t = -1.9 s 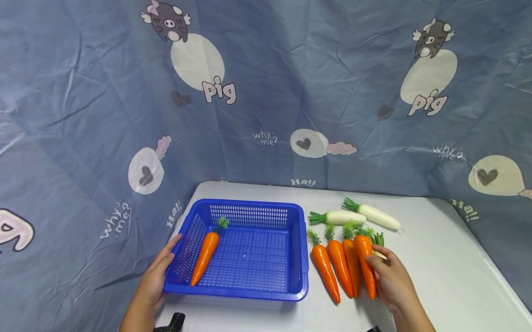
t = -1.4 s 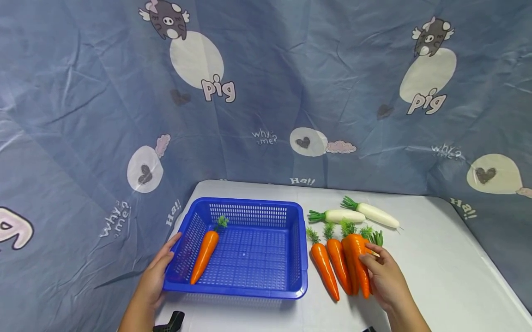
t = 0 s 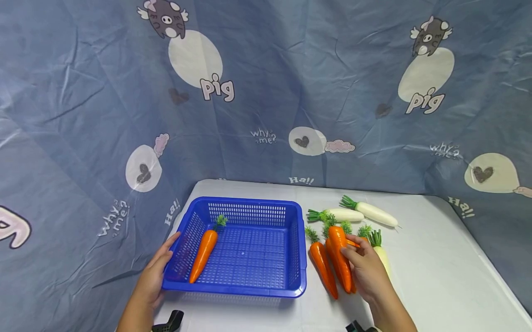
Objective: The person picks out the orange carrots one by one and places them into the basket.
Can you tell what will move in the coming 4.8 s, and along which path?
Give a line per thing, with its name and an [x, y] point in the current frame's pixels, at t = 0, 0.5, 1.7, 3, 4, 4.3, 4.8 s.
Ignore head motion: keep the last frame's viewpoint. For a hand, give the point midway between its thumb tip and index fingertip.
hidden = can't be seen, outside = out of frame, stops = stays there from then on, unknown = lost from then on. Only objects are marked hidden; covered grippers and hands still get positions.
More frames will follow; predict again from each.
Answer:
orange carrot: [341, 255] [331, 254] [311, 247] [291, 243] [275, 241] [267, 243] [258, 241]
right hand: [337, 240] [327, 241] [306, 235] [288, 229] [271, 228] [264, 229] [255, 227]

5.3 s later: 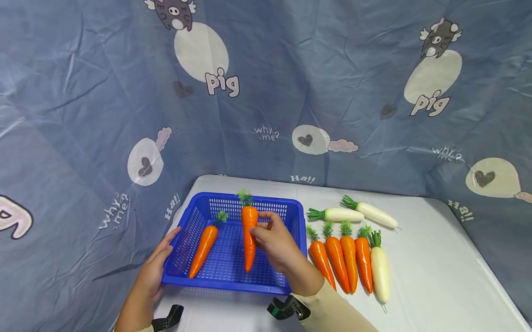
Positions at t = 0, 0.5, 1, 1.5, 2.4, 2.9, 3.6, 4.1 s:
orange carrot: [249, 236] [242, 236] [238, 234] [231, 234] [230, 238] [230, 241] [220, 252] [221, 253]
right hand: [248, 222] [240, 221] [235, 221] [228, 221] [229, 226] stops

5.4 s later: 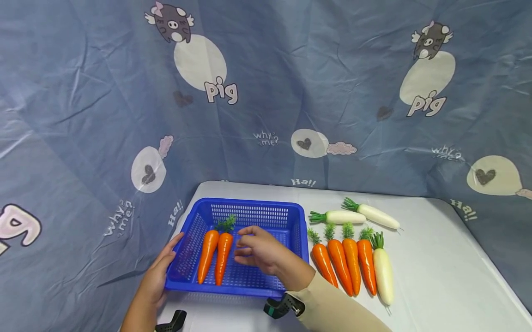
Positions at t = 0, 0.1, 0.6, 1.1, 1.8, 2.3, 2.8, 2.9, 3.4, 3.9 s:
right hand: [232, 239] [233, 239] [238, 239] [245, 240] [256, 243] [263, 245] [270, 245] [272, 246] [281, 242] [295, 242]

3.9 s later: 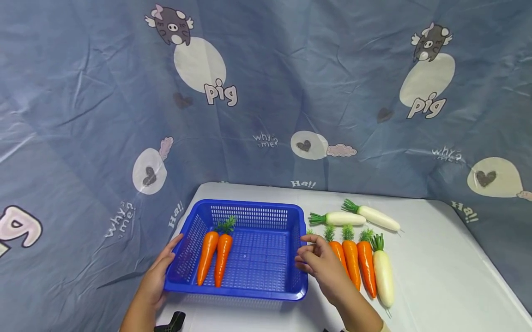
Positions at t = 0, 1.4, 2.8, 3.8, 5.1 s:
white radish with green leaves: [384, 277] [384, 277] [384, 277] [390, 275] [400, 273]
right hand: [294, 244] [330, 250] [362, 256] stops

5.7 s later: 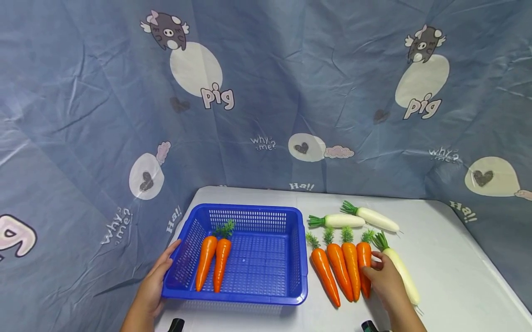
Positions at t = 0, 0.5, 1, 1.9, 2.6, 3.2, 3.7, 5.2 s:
orange carrot: [365, 267] [365, 267] [367, 266] [368, 265] [366, 260] [356, 262] [349, 262] [331, 257]
right hand: [361, 259] [361, 259] [363, 259] [366, 258] [364, 253] [354, 254] [346, 255] [329, 250]

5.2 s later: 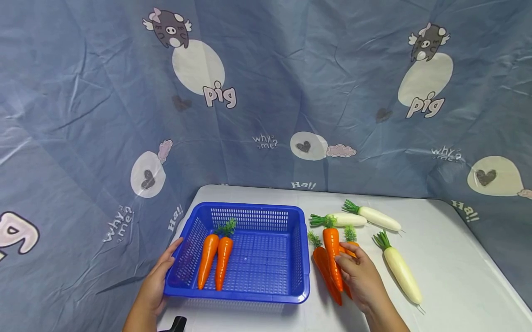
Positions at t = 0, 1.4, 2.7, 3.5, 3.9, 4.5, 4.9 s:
orange carrot: [333, 256] [312, 258] [298, 255] [287, 252] [279, 248] [269, 241] [264, 235]
right hand: [331, 248] [309, 251] [295, 247] [284, 243] [277, 240] [267, 234] [262, 229]

